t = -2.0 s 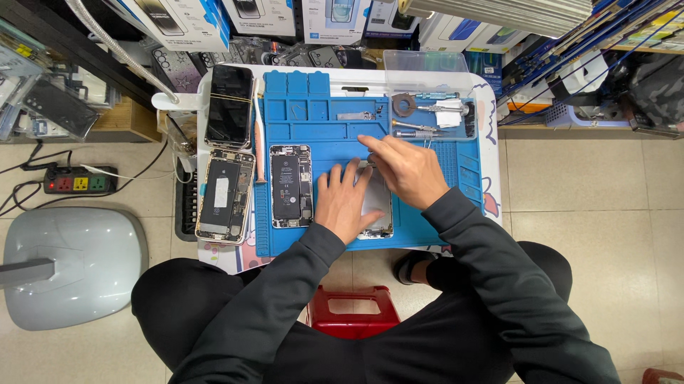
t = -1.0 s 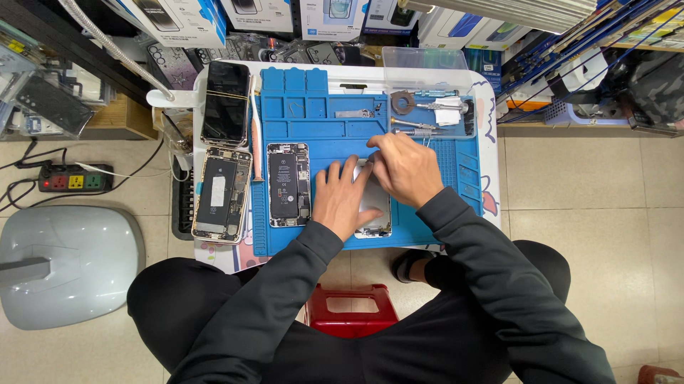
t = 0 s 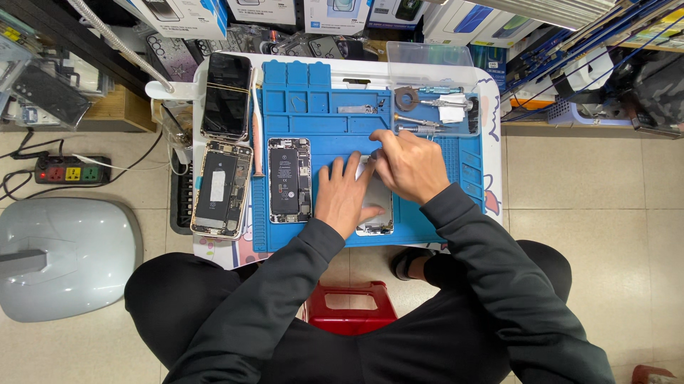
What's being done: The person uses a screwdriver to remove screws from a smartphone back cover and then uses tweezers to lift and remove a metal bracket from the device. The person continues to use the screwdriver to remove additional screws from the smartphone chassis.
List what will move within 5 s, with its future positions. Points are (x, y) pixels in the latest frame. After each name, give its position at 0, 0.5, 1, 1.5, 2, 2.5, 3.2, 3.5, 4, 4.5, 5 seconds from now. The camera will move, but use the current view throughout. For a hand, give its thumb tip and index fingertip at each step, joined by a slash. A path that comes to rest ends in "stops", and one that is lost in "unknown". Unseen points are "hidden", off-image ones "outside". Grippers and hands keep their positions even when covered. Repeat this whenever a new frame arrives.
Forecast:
silver precision screwdriver: (377, 150) (380, 150) (386, 147) (411, 134) (428, 126) (438, 112) stops
curved metal tweezers: (433, 154) (433, 154) (433, 154) (433, 154) (433, 154) (433, 154) (433, 154) (433, 154) (417, 136) (433, 142) (418, 138)
left hand: (382, 214)/(371, 162) (382, 212)/(370, 163) (384, 213)/(371, 163) (384, 212)/(372, 162) (370, 191)/(358, 157) (370, 191)/(360, 160) stops
right hand: (380, 148)/(376, 139) (375, 150)/(372, 136) (381, 154)/(381, 136) (400, 142)/(409, 121) (411, 129)/(425, 120) (437, 117)/(434, 105) (438, 119)/(434, 108) (440, 134)/(429, 131) (407, 145)/(402, 139) (404, 146)/(405, 149) (399, 150)/(401, 150)

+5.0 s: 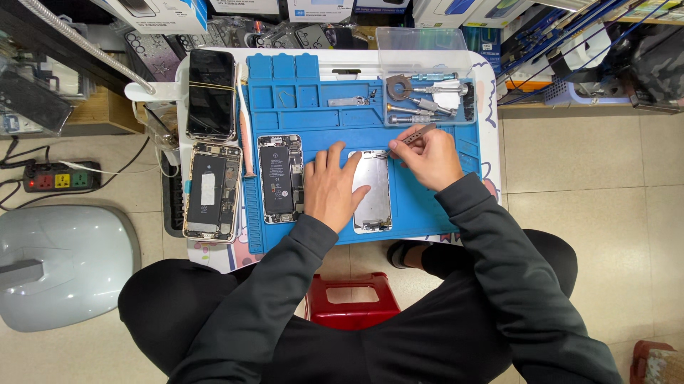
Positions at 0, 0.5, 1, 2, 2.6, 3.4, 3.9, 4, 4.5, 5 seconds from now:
curved metal tweezers: (408, 140) (406, 141) (408, 138) (406, 138) (410, 137) (412, 136) (461, 134) (483, 136) (515, 166) (509, 169)
small metal bracket: (375, 155) (375, 155) (375, 155) (375, 155) (378, 154) (377, 154) (416, 153) (435, 154) (474, 187) (472, 193)
right hand: (392, 143)/(395, 143) (393, 141)/(393, 142) (395, 141)/(395, 143) (392, 139)/(392, 146) (396, 137)/(397, 144) (399, 137)/(397, 141) (442, 133)/(441, 136) (463, 135)/(464, 137) (494, 171)/(494, 172) (491, 178)/(489, 181)

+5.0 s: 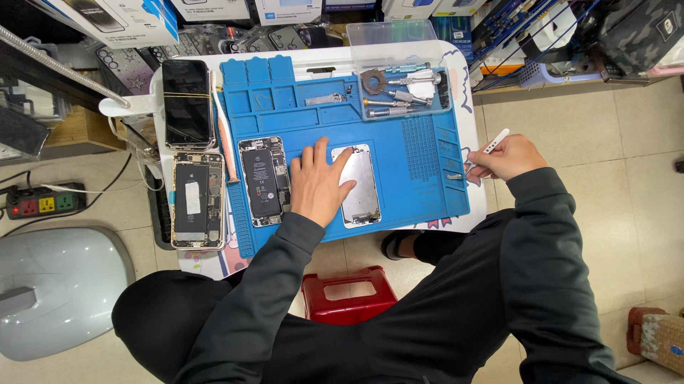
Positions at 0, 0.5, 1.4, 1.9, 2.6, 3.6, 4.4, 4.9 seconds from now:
curved metal tweezers: (486, 150) (487, 127) (381, 141) (377, 143) (376, 142) (476, 146) (476, 138) (386, 161)
left hand: (354, 180)/(347, 151) (353, 181)/(342, 144) (353, 182)/(338, 148) (353, 183)/(337, 149) (353, 183)/(338, 149) (355, 181)/(338, 149) (355, 181)/(338, 149) (334, 169)/(322, 156)
right hand: (470, 161)/(469, 164) (469, 127)/(470, 128) (363, 143)/(367, 143) (360, 145)/(365, 146) (361, 144)/(364, 145) (468, 152)/(471, 152) (460, 141)/(464, 138) (353, 212)/(378, 184)

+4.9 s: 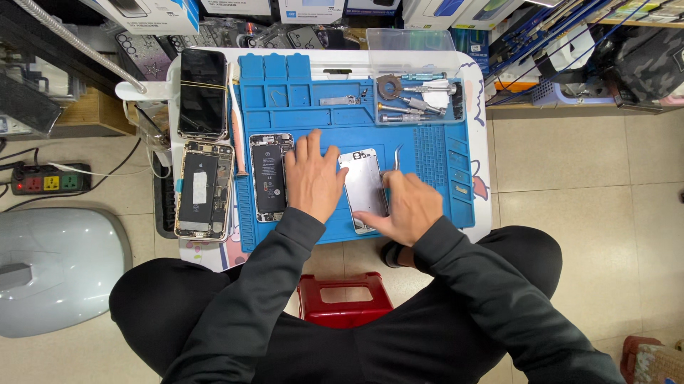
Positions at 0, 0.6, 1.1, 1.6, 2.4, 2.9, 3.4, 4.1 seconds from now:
white phone panel with silver backplate: (364, 191) (352, 177) (358, 177) (352, 166) (339, 163) (338, 157) (335, 147) (335, 147)
curved metal tweezers: (397, 166) (390, 155) (432, 137) (441, 136) (420, 155) (435, 144) (426, 130) (426, 130)
left hand: (344, 171)/(332, 157) (346, 198)/(351, 157) (353, 199)/(357, 162) (350, 188)/(350, 162) (334, 183)/(338, 159) (333, 177)/(338, 149) (331, 167)/(335, 148) (377, 199)/(369, 163)
right hand: (359, 214)/(387, 189) (371, 208)/(377, 176) (391, 159)/(398, 157) (433, 146)/(428, 139) (420, 170)/(416, 157) (428, 160)/(432, 148) (436, 107)/(436, 106) (424, 103)/(429, 95)

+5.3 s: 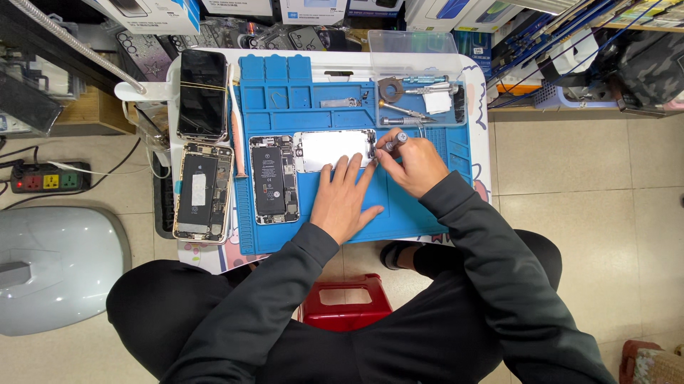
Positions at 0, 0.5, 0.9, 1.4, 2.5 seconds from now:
silver precision screwdriver: (392, 143) (390, 144) (391, 143) (389, 149) (379, 149)

